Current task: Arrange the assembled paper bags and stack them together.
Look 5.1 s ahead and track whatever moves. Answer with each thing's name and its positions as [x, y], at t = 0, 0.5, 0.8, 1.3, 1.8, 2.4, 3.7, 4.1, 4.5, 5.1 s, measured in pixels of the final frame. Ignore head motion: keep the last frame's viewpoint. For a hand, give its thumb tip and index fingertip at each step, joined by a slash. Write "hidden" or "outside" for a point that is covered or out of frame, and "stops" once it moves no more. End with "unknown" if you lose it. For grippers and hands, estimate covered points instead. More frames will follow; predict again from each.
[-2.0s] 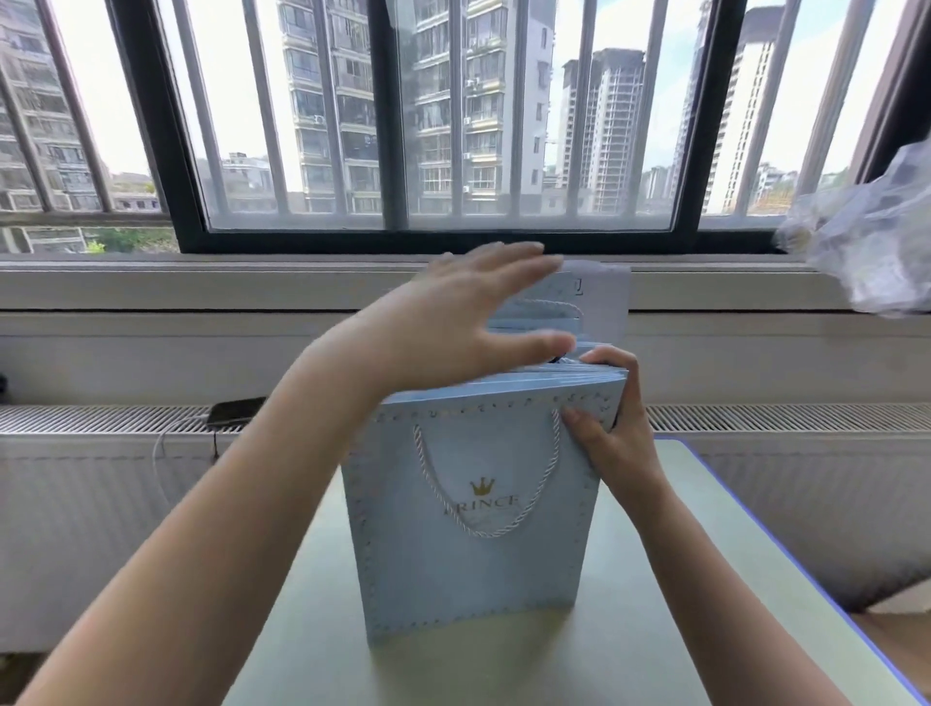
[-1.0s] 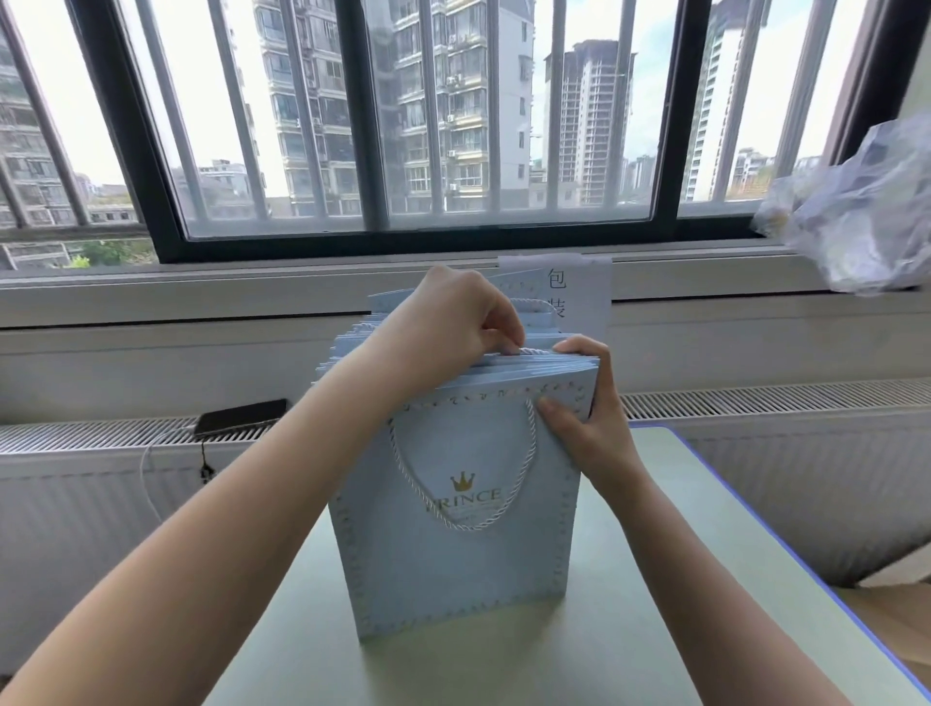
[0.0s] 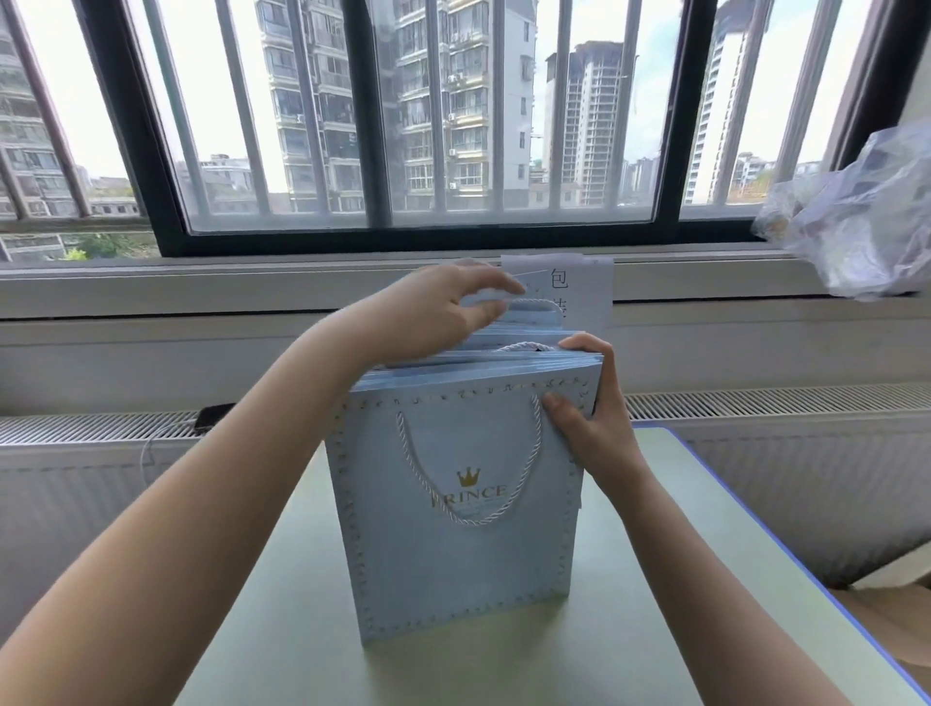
stack of light blue paper bags: [465, 492] [460, 486] [455, 494] [449, 502] [453, 517] [455, 504] [452, 495] [454, 491] [455, 493] [461, 476]
left hand: [501, 302]/[529, 293] [470, 260]/[466, 299] [477, 404]/[484, 315] [460, 396]/[493, 306] [402, 436]/[409, 289] [377, 428]/[343, 381] [368, 417]/[353, 387] [385, 436]/[375, 409] [373, 458]/[374, 440] [370, 414]/[384, 467]
right hand: [543, 392]/[562, 351] [535, 392]/[561, 347] [524, 394]/[577, 319] [503, 432]/[514, 397] [518, 439]/[519, 395] [507, 454]/[494, 408] [515, 439]/[521, 410] [511, 433]/[520, 426] [505, 498]/[519, 453] [541, 438]/[546, 479]

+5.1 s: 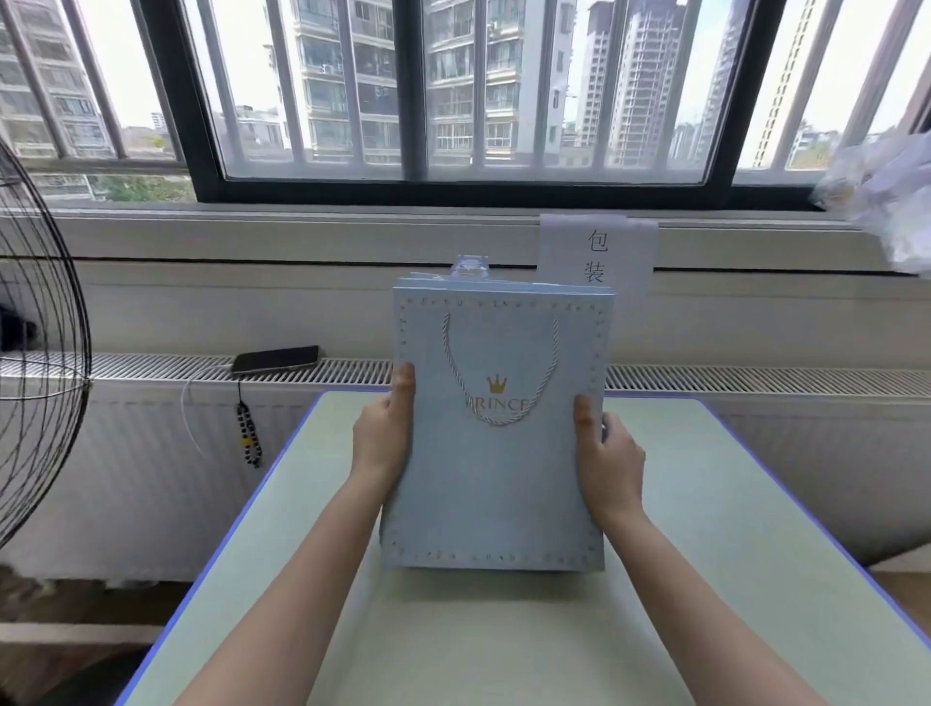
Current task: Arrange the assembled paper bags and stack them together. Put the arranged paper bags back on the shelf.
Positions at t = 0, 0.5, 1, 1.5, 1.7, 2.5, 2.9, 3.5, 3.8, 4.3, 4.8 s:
stack of light blue paper bags: [498, 428] [493, 439] [491, 429] [510, 366] [484, 369] [46, 587] outside hidden hidden hidden hidden
left hand: [410, 362]/[421, 415] [446, 409]/[375, 356] [447, 419]/[401, 354] [463, 334]/[425, 280] [438, 323]/[403, 285] outside/[43, 339] outside unknown
right hand: [581, 396]/[584, 436] [543, 422]/[602, 371] [539, 430]/[577, 364] [570, 349]/[618, 297] [543, 348]/[590, 297] [88, 602]/[298, 478] unknown

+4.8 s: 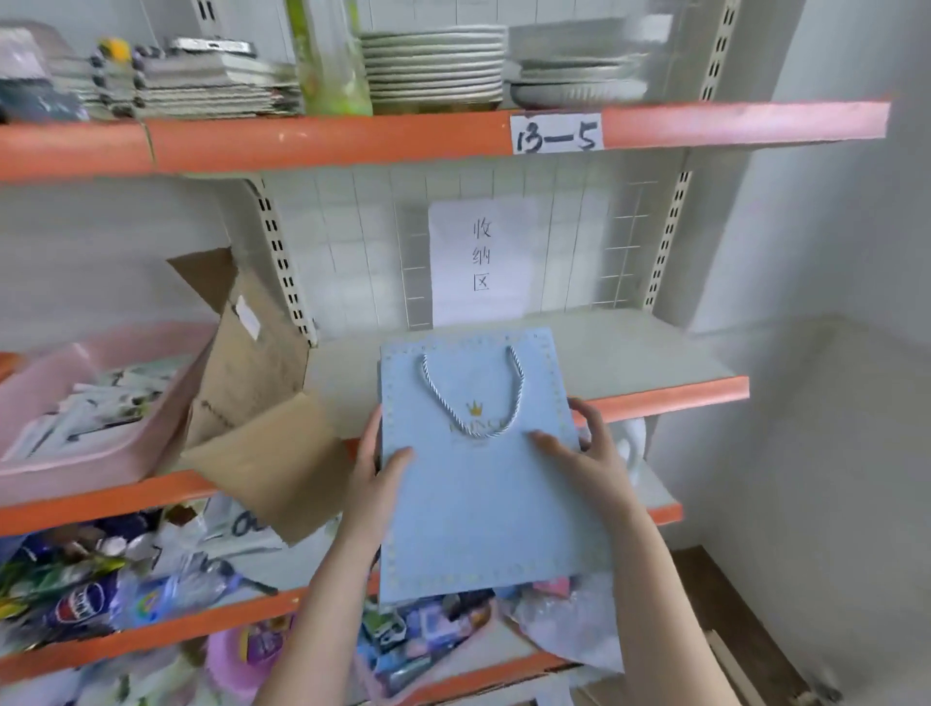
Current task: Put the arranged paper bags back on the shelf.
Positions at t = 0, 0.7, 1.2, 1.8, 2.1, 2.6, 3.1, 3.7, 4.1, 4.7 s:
stack of light blue paper bags: [483, 457] [451, 351] [412, 353] [401, 346] [402, 348] [394, 361] [394, 361] [403, 363] [397, 379] [382, 383]
light blue paper bags with rope handles: hidden hidden hidden hidden hidden [472, 276] [542, 342] [542, 319] stops
left hand: [410, 450]/[385, 407] [403, 357]/[387, 331] [365, 361]/[350, 335] [354, 342]/[337, 332] [348, 343]/[331, 338] [409, 289]/[407, 278] [522, 364]/[498, 344] [360, 333]/[317, 319] [367, 353]/[328, 342] [417, 294]/[385, 284]
right hand: [538, 434]/[559, 403] [484, 341]/[497, 326] [442, 338]/[460, 322] [430, 331]/[446, 306] [430, 335]/[444, 311] [502, 296]/[506, 277] [574, 354]/[578, 343] [448, 313]/[458, 295] [419, 346]/[445, 318] [477, 298]/[495, 283]

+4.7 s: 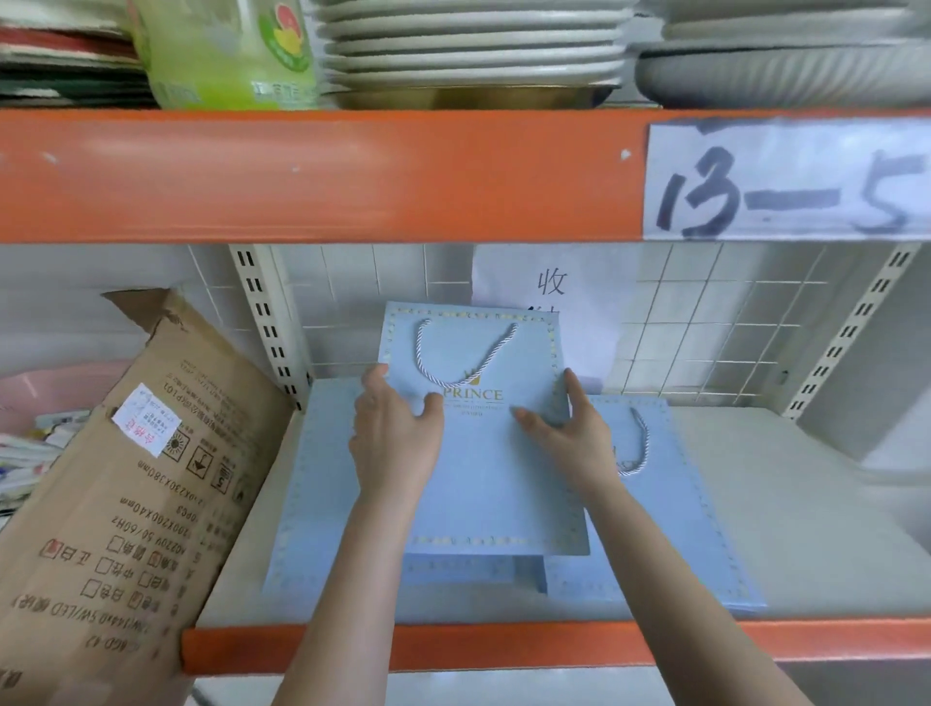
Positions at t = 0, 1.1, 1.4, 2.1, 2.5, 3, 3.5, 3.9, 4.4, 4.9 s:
stack of light blue paper bags: [371, 502] [371, 502] [371, 502] [371, 502] [387, 481] [381, 482] [381, 482] [385, 485] [377, 482] [377, 482]
light blue paper bags with rope handles: [655, 507] [629, 494] [616, 495] [594, 496] stops
light blue paper bags with rope handles: [477, 426] [838, 499] [833, 497] [799, 491] [799, 491] [799, 491] [799, 491] [799, 491] [799, 491] [807, 474]
left hand: [426, 392]/[382, 366] [737, 521]/[714, 466] [715, 509]/[695, 474] [440, 431]/[412, 398] [336, 468]/[293, 444] [526, 450]/[522, 417] [451, 468]/[432, 431] [354, 495]/[306, 467] [493, 463]/[481, 415] [718, 483]/[743, 461]
right hand: [521, 408]/[556, 377] [789, 479]/[778, 455] [749, 485]/[744, 456] [542, 427]/[538, 395] [442, 458]/[467, 416] [644, 431]/[644, 401] [560, 450]/[569, 411] [426, 490]/[450, 439] [615, 427]/[632, 374] [902, 520]/[909, 474]

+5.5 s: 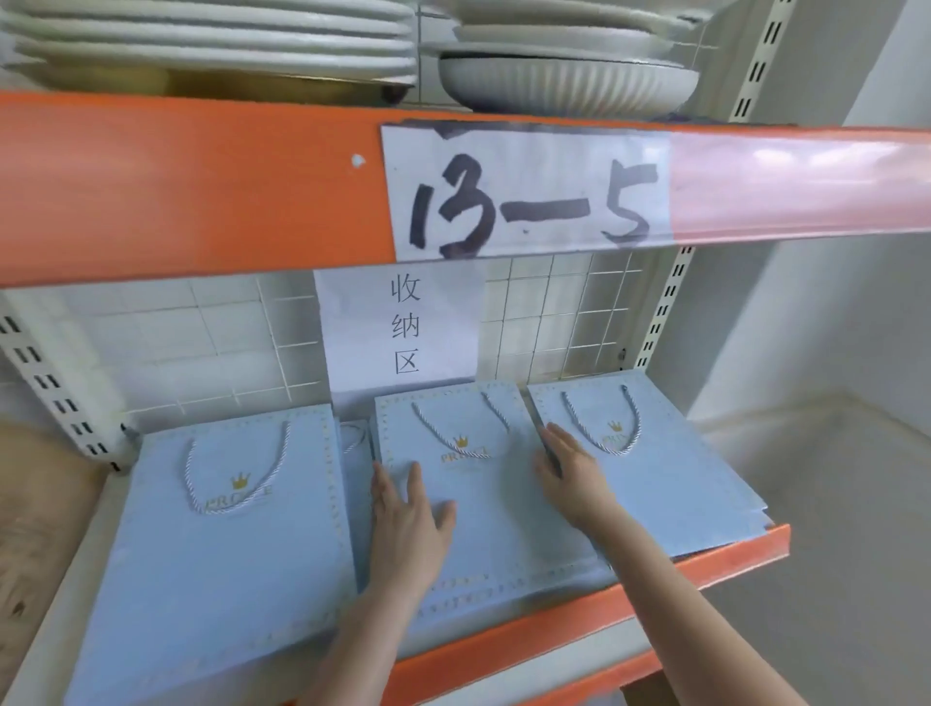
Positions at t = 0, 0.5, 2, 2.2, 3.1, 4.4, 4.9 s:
stack of light blue paper bags: [233, 539] [233, 539] [218, 551] [206, 550] stops
light blue paper bags with rope handles: [477, 495] [479, 489] [479, 489] [479, 489] [439, 494] stops
light blue paper bags with rope handles: [647, 463] [647, 463] [647, 463] [647, 463] [647, 463] [616, 473] [615, 469]
left hand: [449, 497]/[406, 455] [301, 479]/[258, 437] [187, 535]/[109, 510] [341, 494]/[305, 447] [413, 527]/[359, 473] [623, 519]/[571, 503] [597, 470]/[568, 458]
right hand: [539, 460]/[538, 431] [380, 473]/[376, 430] [301, 538]/[331, 470] [430, 469]/[458, 425] [518, 486]/[522, 464] [691, 467]/[694, 487] [672, 458]/[686, 437]

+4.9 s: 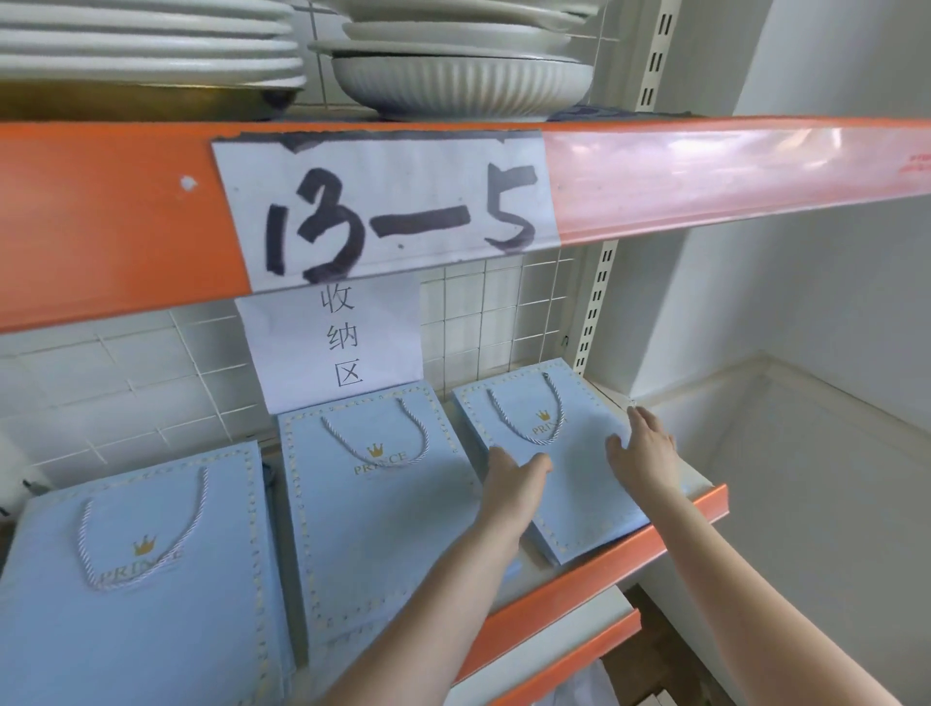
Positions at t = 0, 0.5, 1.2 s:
left hand: [546, 460]/[519, 451] [394, 512]/[340, 479] [396, 631]/[367, 519]
right hand: [618, 437]/[629, 415] [395, 511]/[406, 459] [391, 457]/[393, 423]

